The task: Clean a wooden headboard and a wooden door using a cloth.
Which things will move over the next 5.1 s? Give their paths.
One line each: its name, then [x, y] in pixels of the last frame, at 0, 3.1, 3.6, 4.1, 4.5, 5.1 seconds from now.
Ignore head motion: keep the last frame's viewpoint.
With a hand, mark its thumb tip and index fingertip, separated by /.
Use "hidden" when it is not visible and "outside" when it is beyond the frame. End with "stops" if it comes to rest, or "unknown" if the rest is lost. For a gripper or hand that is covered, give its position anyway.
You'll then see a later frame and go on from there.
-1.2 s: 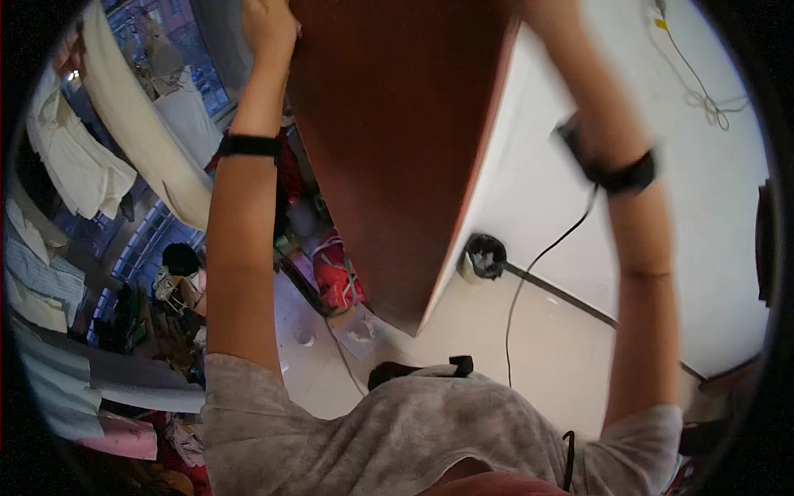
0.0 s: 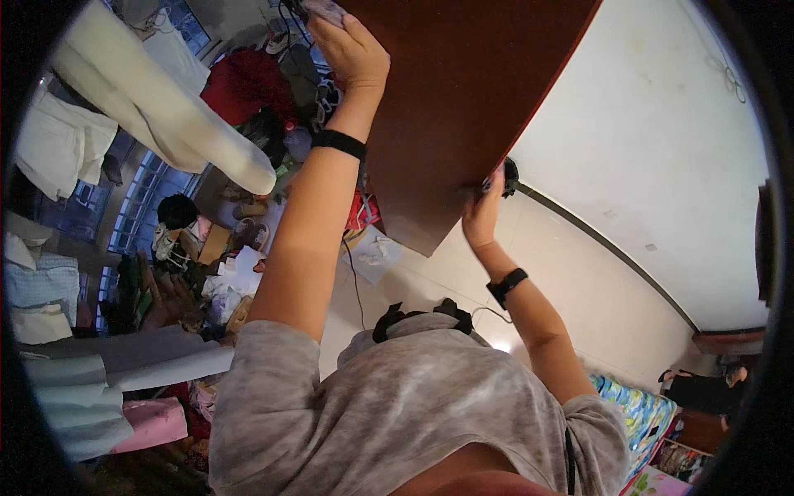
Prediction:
gray-purple cleaning cloth: [323, 11] [352, 166] [372, 66] [348, 170] [352, 262] [369, 330]
gray-purple cleaning cloth: [489, 182] hidden hidden [444, 205] [497, 111] [474, 175]
left hand: [348, 12]/[320, 2] [354, 170]/[358, 161] [400, 72]/[367, 52] [341, 169]/[331, 148] [346, 263]/[334, 240] [363, 330]/[351, 307]

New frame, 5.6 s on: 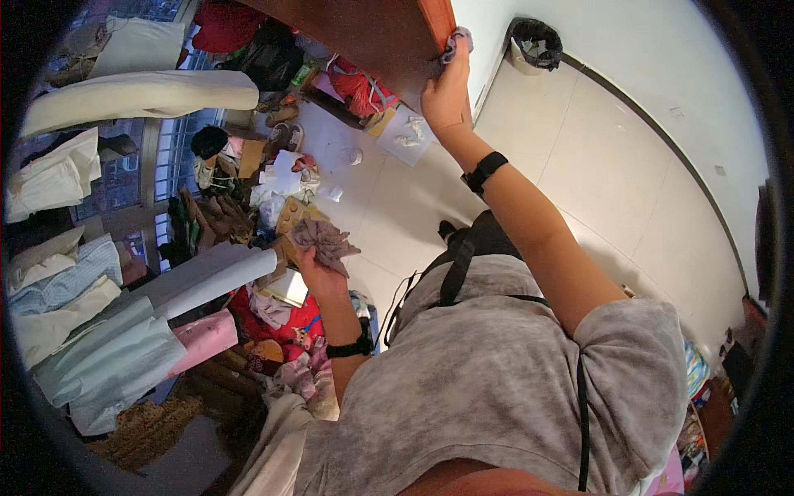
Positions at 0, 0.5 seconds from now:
gray-purple cleaning cloth: [455, 45] [458, 151]
right hand: [436, 73]/[457, 34] [459, 139]/[458, 129]

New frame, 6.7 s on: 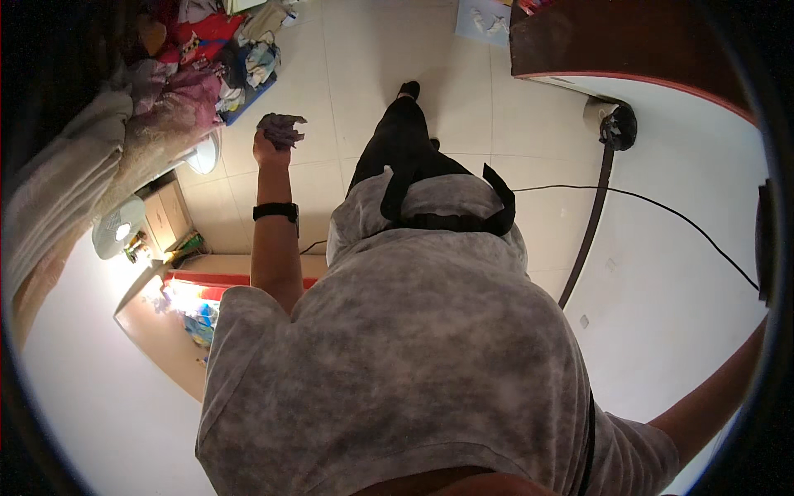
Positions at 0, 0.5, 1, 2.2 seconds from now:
gray-purple cleaning cloth: [282, 129] [295, 97] outside [636, 12]
left hand: [269, 115]/[280, 110] [281, 82]/[294, 78] outside [634, 25]/[644, 10]

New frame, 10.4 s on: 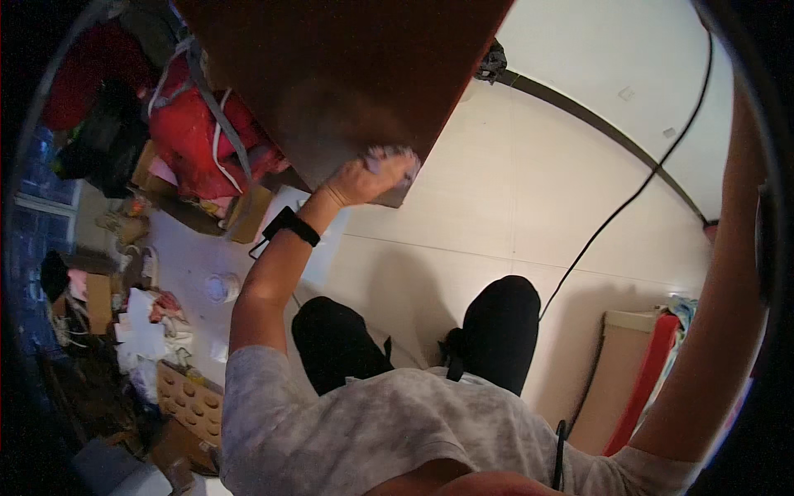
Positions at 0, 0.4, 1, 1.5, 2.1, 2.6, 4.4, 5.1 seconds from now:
gray-purple cleaning cloth: [392, 164] outside outside hidden hidden outside [443, 196] [208, 345]
gray-purple cleaning cloth: hidden hidden [460, 85] [403, 188] [395, 191] [393, 206] hidden [666, 258]
left hand: [383, 172]/[397, 158] outside outside unknown

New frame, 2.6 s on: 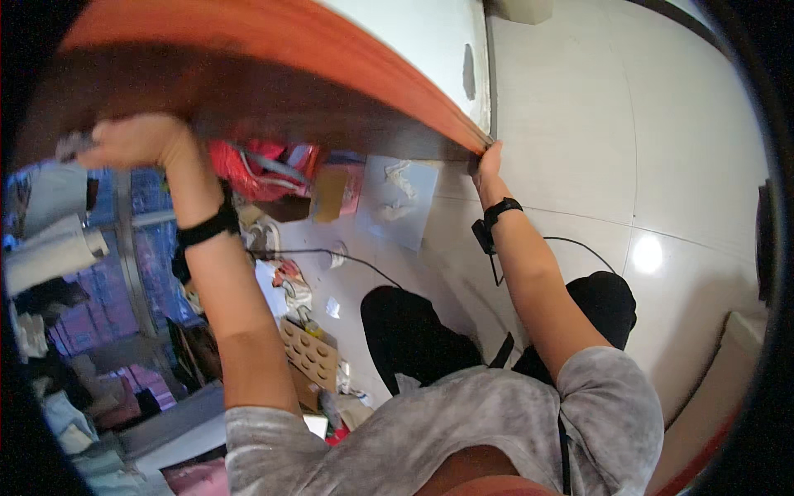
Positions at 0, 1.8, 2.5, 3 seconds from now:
gray-purple cleaning cloth: [74, 148] [515, 152] [280, 327] [205, 365]
left hand: [87, 136]/[84, 140] [476, 156]/[487, 146] [266, 328]/[274, 311] [186, 355]/[200, 341]

